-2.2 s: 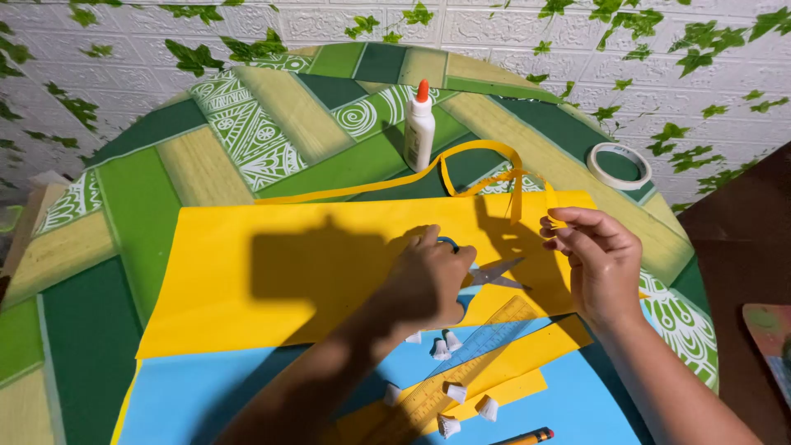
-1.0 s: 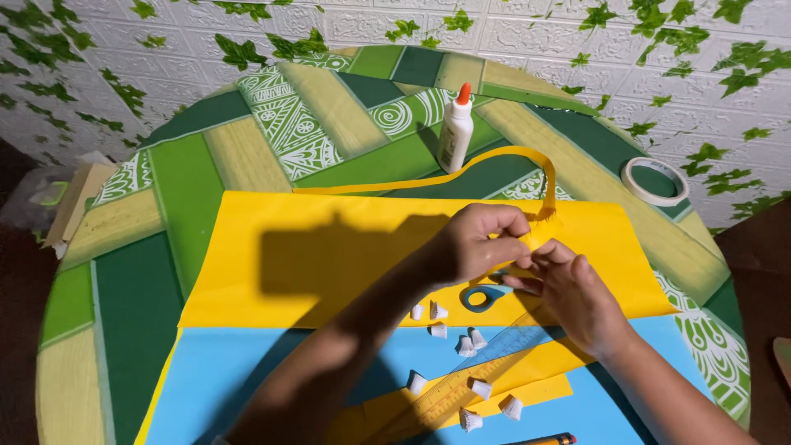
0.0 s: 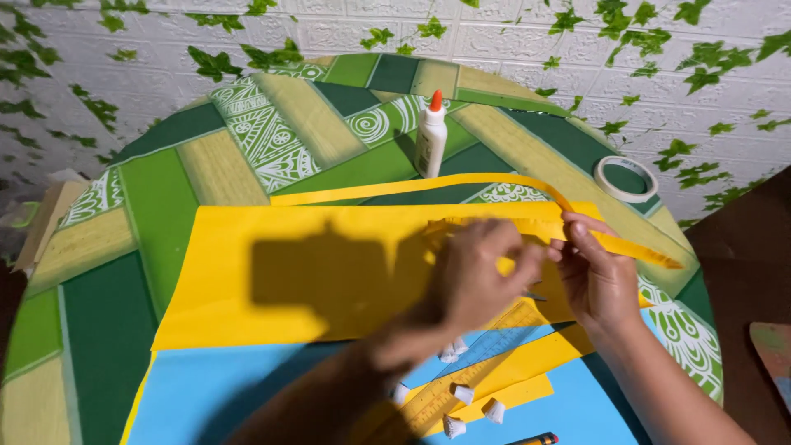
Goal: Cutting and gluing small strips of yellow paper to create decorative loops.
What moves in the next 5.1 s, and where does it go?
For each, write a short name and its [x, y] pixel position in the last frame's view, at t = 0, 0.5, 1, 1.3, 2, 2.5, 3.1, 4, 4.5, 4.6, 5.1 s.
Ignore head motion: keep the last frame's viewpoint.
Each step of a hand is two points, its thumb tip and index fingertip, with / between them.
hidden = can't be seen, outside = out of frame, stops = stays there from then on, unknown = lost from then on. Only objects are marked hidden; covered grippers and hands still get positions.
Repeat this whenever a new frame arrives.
fringed yellow paper strip: [554, 232] [530, 241] [455, 203] [443, 204] [447, 235] [444, 238] [442, 237] [427, 217] [428, 218] [429, 217] [441, 234]
small white paper cone: [459, 346] [459, 346] [459, 346] [459, 346] [459, 346] [459, 346] [459, 346] [459, 346] [463, 337] [477, 310] [530, 249]
left hand: [535, 251]/[517, 254] [531, 239]/[535, 257] [526, 234]/[520, 240] [513, 227]/[508, 242] [521, 237]/[514, 237] [522, 241]/[518, 241] [518, 235]/[516, 238] [502, 224]/[499, 231] [499, 227]/[498, 223] [496, 223]/[494, 217] [502, 223]/[510, 222]
right hand: [575, 228]/[570, 217] [560, 228]/[555, 218] [538, 244]/[546, 227] [538, 241]/[548, 226] [536, 247]/[546, 221] [534, 247]/[543, 225] [534, 247]/[537, 229] [519, 266]/[521, 257] [460, 350]/[450, 331] [475, 327]/[472, 317] [533, 262]/[528, 237]

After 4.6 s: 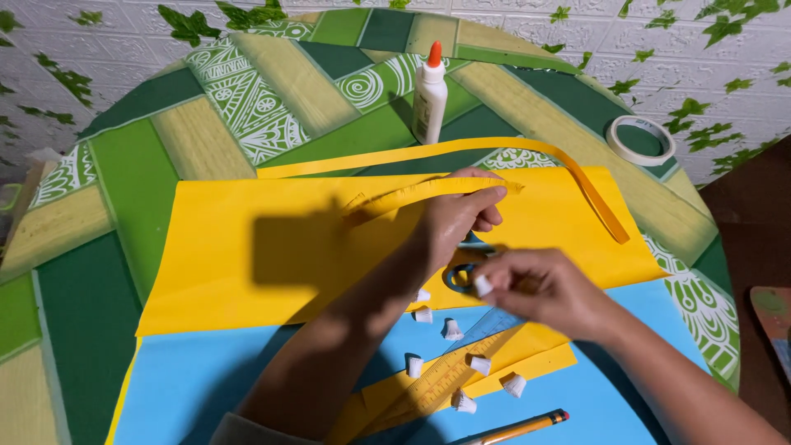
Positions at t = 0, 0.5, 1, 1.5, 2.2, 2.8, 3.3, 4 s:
fringed yellow paper strip: [429, 188] [441, 206] [419, 191] [347, 237] stops
small white paper cone: [482, 286] [537, 219] [542, 211] [561, 191] [540, 206] [543, 215] [541, 226] [538, 228]
white glue bottle with orange tip: [429, 98] [429, 98] [429, 98] [429, 98] [426, 94] [549, 84] [509, 106] [531, 105]
left hand: [501, 192]/[499, 186] [509, 192]/[518, 190] [508, 179]/[507, 185] [576, 268]/[563, 275] [438, 114]/[428, 105] [559, 117]/[548, 89] [527, 133]/[498, 103] [551, 151]/[529, 110]
right hand: [480, 304]/[477, 293] [541, 233]/[536, 206] [554, 212]/[545, 193] [563, 200]/[566, 176] [541, 216]/[540, 195] [541, 226]/[551, 197] [534, 245]/[545, 212] [536, 245]/[537, 214]

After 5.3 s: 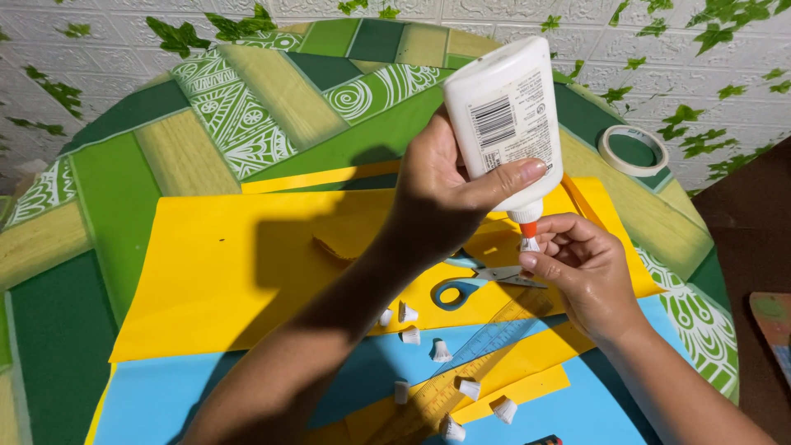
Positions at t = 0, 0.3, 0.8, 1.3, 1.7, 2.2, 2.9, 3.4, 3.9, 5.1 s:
small white paper cone: [529, 245] [529, 244] [534, 241] [520, 241] [504, 239] [508, 246] [508, 249] stops
white glue bottle with orange tip: [507, 129] [507, 130] [502, 131] [495, 143] [453, 143] [439, 153] [453, 161] [460, 159] [468, 162] [473, 161]
left hand: [535, 171]/[514, 117] [536, 171]/[515, 121] [537, 172]/[519, 123] [527, 174]/[512, 124] [484, 164]/[456, 129] [476, 161]/[450, 150] [500, 193]/[469, 164] [500, 189]/[477, 159] [505, 191]/[482, 164] [502, 197]/[485, 157]
right hand: [524, 261]/[532, 234] [524, 262]/[531, 232] [528, 256]/[536, 229] [516, 256]/[524, 230] [502, 250]/[507, 226] [502, 260]/[506, 235] [502, 264]/[507, 237] [502, 264]/[505, 238] [501, 266]/[502, 239] [501, 268]/[500, 242]

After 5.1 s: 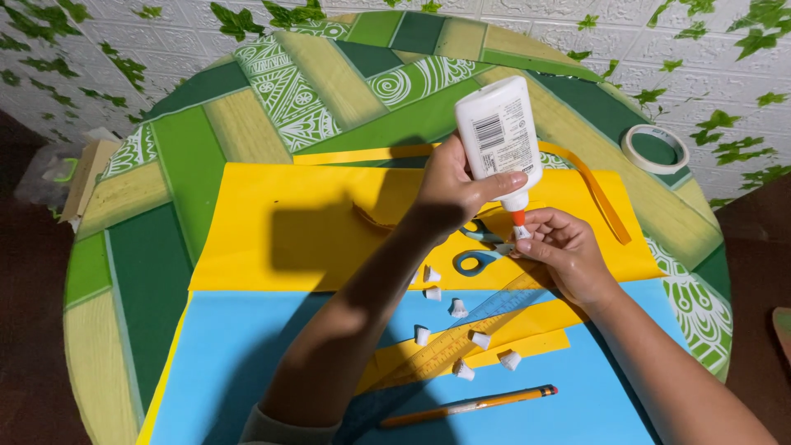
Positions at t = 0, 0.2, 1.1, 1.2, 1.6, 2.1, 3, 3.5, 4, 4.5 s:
white glue bottle with orange tip: [499, 141] [499, 140] [501, 138] [501, 138] [501, 135] [480, 113] [484, 112] [485, 112] [486, 112] [482, 119]
left hand: [523, 176]/[510, 141] [523, 176]/[511, 144] [524, 177]/[514, 141] [525, 178]/[515, 142] [524, 176]/[514, 139] [491, 100]/[489, 109] [477, 123]/[477, 126] [493, 129]/[495, 117] [496, 125]/[495, 110] [514, 148]/[516, 146]

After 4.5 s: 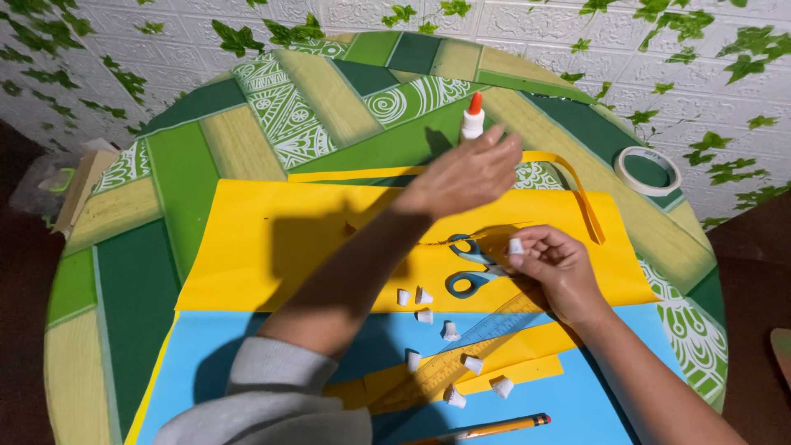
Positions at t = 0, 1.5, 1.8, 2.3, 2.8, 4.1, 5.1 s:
fringed yellow paper strip: [436, 242] [329, 260] [342, 265] [533, 233] [530, 199] [529, 206] [524, 206]
small white paper cone: [515, 247] [519, 245] [524, 240] [547, 236] [575, 175] [553, 204] [551, 203]
left hand: [505, 167]/[507, 165] [466, 230]/[467, 229] [486, 245]/[487, 245] [527, 240]/[526, 239] [547, 197]/[540, 200] [544, 209]/[534, 213] [537, 209]/[534, 214]
right hand: [511, 259]/[516, 236] [516, 260]/[521, 232] [525, 257]/[528, 229] [552, 255]/[554, 221] [579, 194]/[585, 158] [557, 220]/[559, 196] [553, 217]/[556, 192]

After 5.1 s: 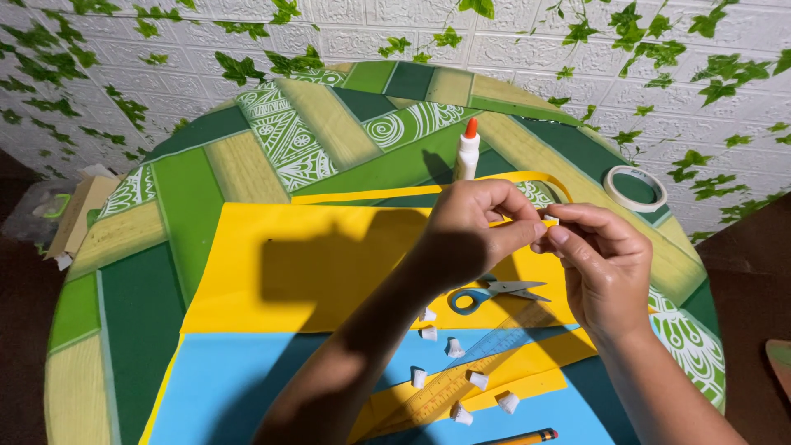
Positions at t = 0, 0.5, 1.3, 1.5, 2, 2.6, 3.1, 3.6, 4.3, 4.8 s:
fringed yellow paper strip: [525, 225] [524, 225] [473, 268] [473, 268] [472, 271] [473, 273] [472, 274] [493, 226] [493, 226] [496, 219]
small white paper cone: [550, 221] [550, 220] [530, 216] [526, 215] [525, 215] [524, 216] [522, 218] [526, 224] [535, 234] [531, 223]
left hand: [538, 228]/[535, 232] [540, 226]/[536, 233] [517, 218]/[520, 217] [514, 219]/[517, 216] [513, 218]/[515, 216] [512, 217]/[514, 217] [509, 217]/[512, 217] [517, 224]/[520, 212] [530, 236]/[540, 225] [526, 227]/[533, 216]
right hand: [553, 235]/[554, 211] [553, 234]/[555, 212] [535, 224]/[541, 210] [533, 224]/[541, 210] [530, 222]/[541, 205] [531, 225]/[542, 207] [529, 226]/[542, 207] [534, 231]/[543, 201] [543, 242]/[552, 235] [537, 231]/[540, 223]

